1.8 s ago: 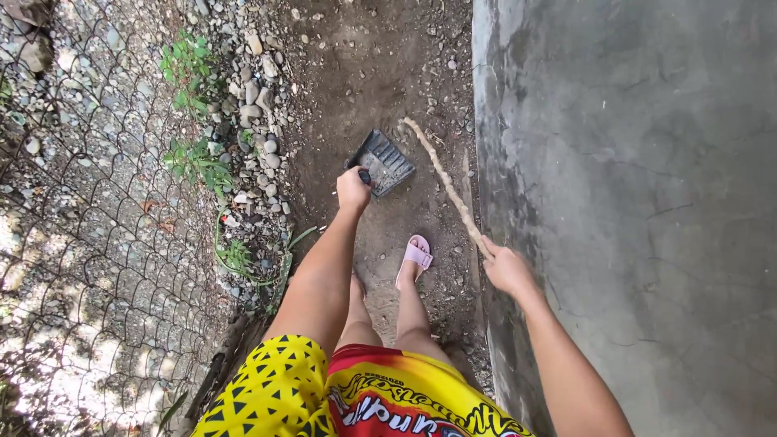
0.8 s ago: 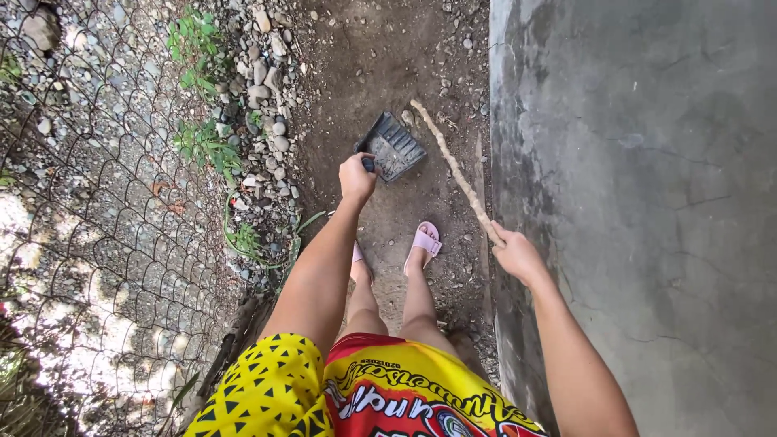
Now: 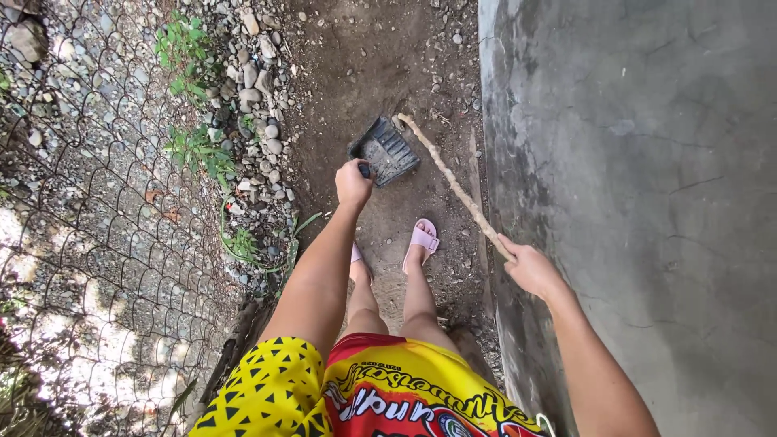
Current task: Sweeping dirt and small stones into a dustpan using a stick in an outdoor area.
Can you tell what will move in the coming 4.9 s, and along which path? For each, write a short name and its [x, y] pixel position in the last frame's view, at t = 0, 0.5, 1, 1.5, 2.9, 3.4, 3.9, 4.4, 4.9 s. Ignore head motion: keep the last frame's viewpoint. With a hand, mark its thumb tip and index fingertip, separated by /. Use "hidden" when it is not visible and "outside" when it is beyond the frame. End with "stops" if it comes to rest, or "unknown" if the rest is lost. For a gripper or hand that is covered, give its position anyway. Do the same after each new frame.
black long-handled dustpan: [385, 152] [383, 154] [384, 154] [385, 154] [380, 159] [380, 162] [338, 204] [264, 216] [224, 226]
long wooden stick: [455, 186] [452, 189] [451, 191] [464, 189] [438, 201] [434, 231] [456, 239] [425, 250] [434, 257]
oval tan stone: [397, 123] [397, 124] [397, 127] [399, 125] [383, 141] [378, 153] [337, 188] [263, 225] hidden
left hand: [373, 174]/[367, 163] [362, 185]/[358, 171] [363, 184]/[360, 171] [365, 185]/[361, 174] [359, 192]/[357, 178] [360, 202]/[355, 187] [271, 266]/[264, 259] [215, 383]/[211, 380] [240, 402]/[240, 395]
right hand: [507, 266]/[500, 232] [497, 271]/[494, 238] [494, 270]/[489, 240] [507, 273]/[503, 242] [473, 281]/[471, 251] [480, 321]/[473, 285] [482, 335]/[488, 303] [471, 343]/[472, 308] [482, 346]/[481, 310]

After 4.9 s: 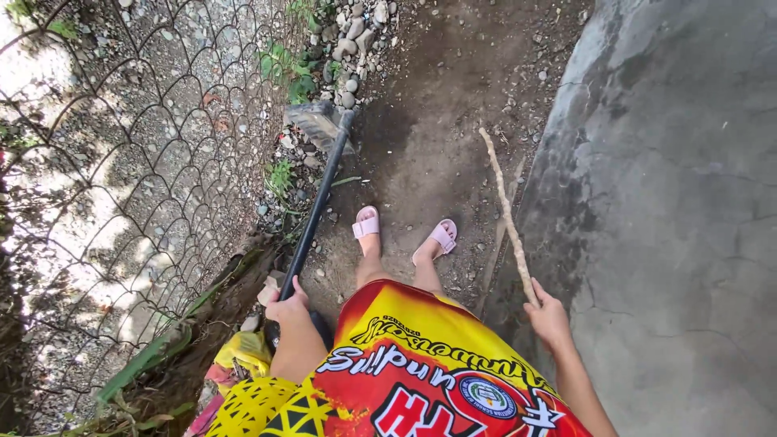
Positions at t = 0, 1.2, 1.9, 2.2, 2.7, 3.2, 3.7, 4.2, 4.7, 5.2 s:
black long-handled dustpan: [323, 129] [506, 178] [518, 163] [517, 164] [515, 156] [517, 157] [515, 158] [512, 161] [526, 158] [522, 156]
long wooden stick: [507, 218] [561, 201] [574, 194] [591, 195] [587, 206] [580, 202] [583, 196] [565, 209] [576, 202] [571, 204]
left hand: [273, 291]/[272, 286] [467, 181]/[467, 174] [498, 170]/[499, 167] [494, 175]/[494, 172] [489, 170]/[491, 166] [492, 172]/[493, 167] [490, 169]/[492, 165] [487, 175]/[491, 171] [503, 165]/[500, 163] [490, 172]/[493, 167]
right hand: [526, 305]/[533, 276] [551, 266]/[559, 253] [580, 265]/[583, 247] [593, 269]/[594, 252] [598, 280]/[601, 260] [588, 274]/[587, 252] [588, 265]/[592, 245] [577, 283]/[579, 263] stops

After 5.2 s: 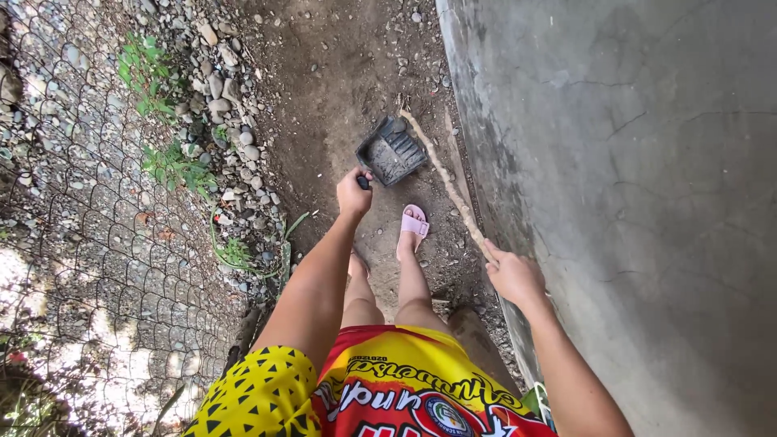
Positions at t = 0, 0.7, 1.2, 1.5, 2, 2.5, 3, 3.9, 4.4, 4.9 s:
black long-handled dustpan: [391, 152] [383, 167] [376, 181] [377, 182] [375, 185] [375, 187] [377, 187] [228, 262] [210, 265] [299, 293]
long wooden stick: [450, 187] [457, 207] [442, 234] [443, 219] [432, 231] [434, 239] [405, 261] [370, 254] [378, 269] [428, 309]
small round gray stone: hidden hidden [404, 148] [404, 148] [387, 155] [384, 169] [380, 173] hidden hidden hidden
left hand: [368, 186]/[368, 179] [347, 210]/[352, 204] [352, 220]/[357, 212] [348, 226]/[354, 217] [348, 227]/[356, 220] [350, 228]/[356, 221] [346, 227]/[353, 219] [210, 415]/[219, 411] [210, 418]/[214, 410] [238, 308]/[234, 304]
right hand: [490, 266]/[486, 239] [488, 292]/[491, 265] [486, 311]/[484, 285] [471, 301]/[474, 275] [468, 315]/[470, 289] [471, 322]/[472, 296] [448, 336]/[448, 312] [430, 333]/[429, 301] [427, 342]/[431, 312] [437, 392]/[439, 382]

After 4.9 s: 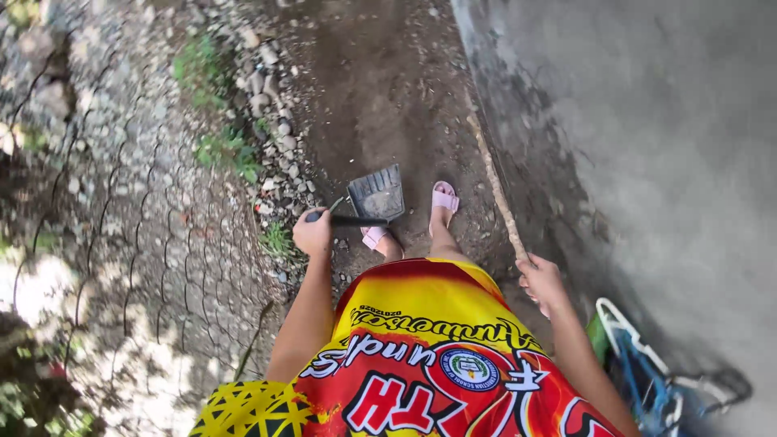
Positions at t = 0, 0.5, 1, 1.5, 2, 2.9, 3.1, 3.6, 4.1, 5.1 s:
black long-handled dustpan: [376, 195] [412, 186] [384, 206] [369, 262] [375, 249] [332, 181] [331, 173] [365, 75] outside outside
long wooden stick: [498, 192] [519, 278] [524, 248] [513, 266] [506, 244] [422, 165] [426, 134] outside outside outside
left hand: [324, 211]/[319, 210] [372, 197]/[366, 194] [340, 237]/[337, 237] [334, 299]/[332, 300] [337, 268]/[335, 268] [299, 216]/[299, 215] [303, 200]/[302, 200] [336, 112]/[334, 110] outside outside
right hand: [517, 263]/[515, 261] [510, 355]/[515, 342] [539, 325]/[535, 314] [544, 331]/[539, 328] [532, 310]/[529, 307] [458, 236]/[455, 226] [464, 202]/[460, 194] [520, 57]/[518, 55] [523, 1]/outside outside

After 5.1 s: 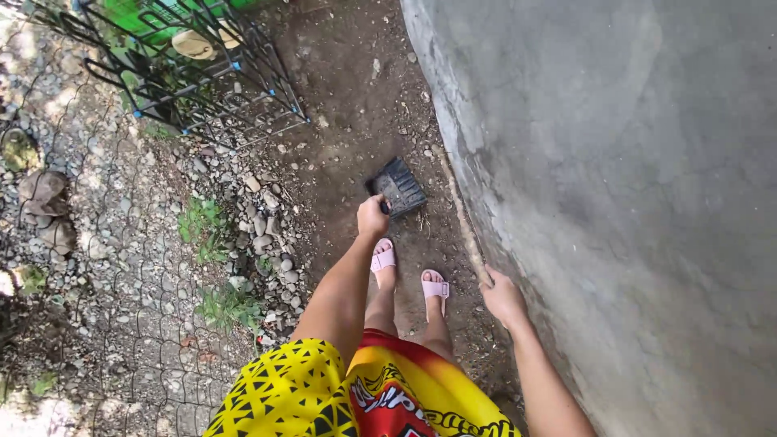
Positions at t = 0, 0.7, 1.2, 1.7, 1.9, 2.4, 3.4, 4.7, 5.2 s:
black long-handled dustpan: [396, 188] [401, 186] [400, 185] [400, 186] [399, 185] [401, 185] [394, 186] [232, 238] [209, 248]
long wooden stick: [463, 218] [467, 225] [461, 225] [461, 226] [452, 231] [448, 222] [441, 236] [444, 259] [417, 274]
small pale pebble: [427, 154] [423, 158] [419, 159] [417, 161] [413, 159] [411, 160] [398, 169] [227, 238] hidden
left hand: [383, 210]/[387, 205] [383, 210]/[386, 205] [378, 212]/[382, 209] [379, 214]/[382, 208] [380, 212]/[381, 208] [377, 212]/[381, 210] [372, 212]/[376, 209] [247, 337]/[234, 346] [268, 356]/[263, 360]
right hand: [481, 284]/[487, 263] [498, 300]/[503, 278] [490, 299]/[491, 275] [491, 297]/[492, 275] [486, 307]/[485, 282] [476, 297]/[476, 271] [476, 312]/[475, 285] [495, 329]/[494, 302] [484, 335]/[477, 308]

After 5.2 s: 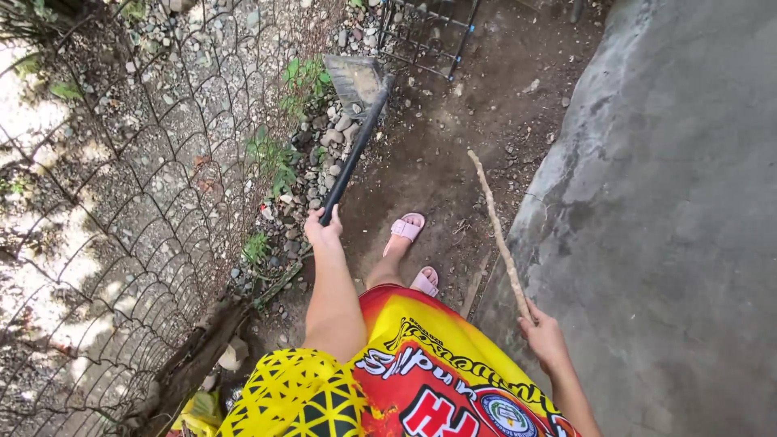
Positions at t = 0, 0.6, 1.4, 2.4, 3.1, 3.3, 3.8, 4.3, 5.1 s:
black long-handled dustpan: [358, 85] [379, 94] [434, 202] [501, 198] stops
long wooden stick: [499, 237] [506, 246] [519, 248] [534, 268] [536, 263] [536, 259] [529, 256] [537, 258] [544, 256]
left hand: [320, 205]/[311, 205] [331, 194]/[320, 187] [410, 189]/[415, 185] [483, 202]/[487, 203] [488, 208]/[489, 210] [490, 205]/[491, 206] [486, 206]/[487, 206] [485, 203]/[485, 204] [481, 200]/[482, 201]
right hand: [519, 319]/[526, 298] [521, 327]/[528, 305] [520, 326]/[530, 308] [521, 335]/[530, 323] [520, 326]/[531, 313] [518, 323]/[530, 310] [511, 319]/[521, 306] [522, 319]/[532, 305] [529, 325]/[538, 310]

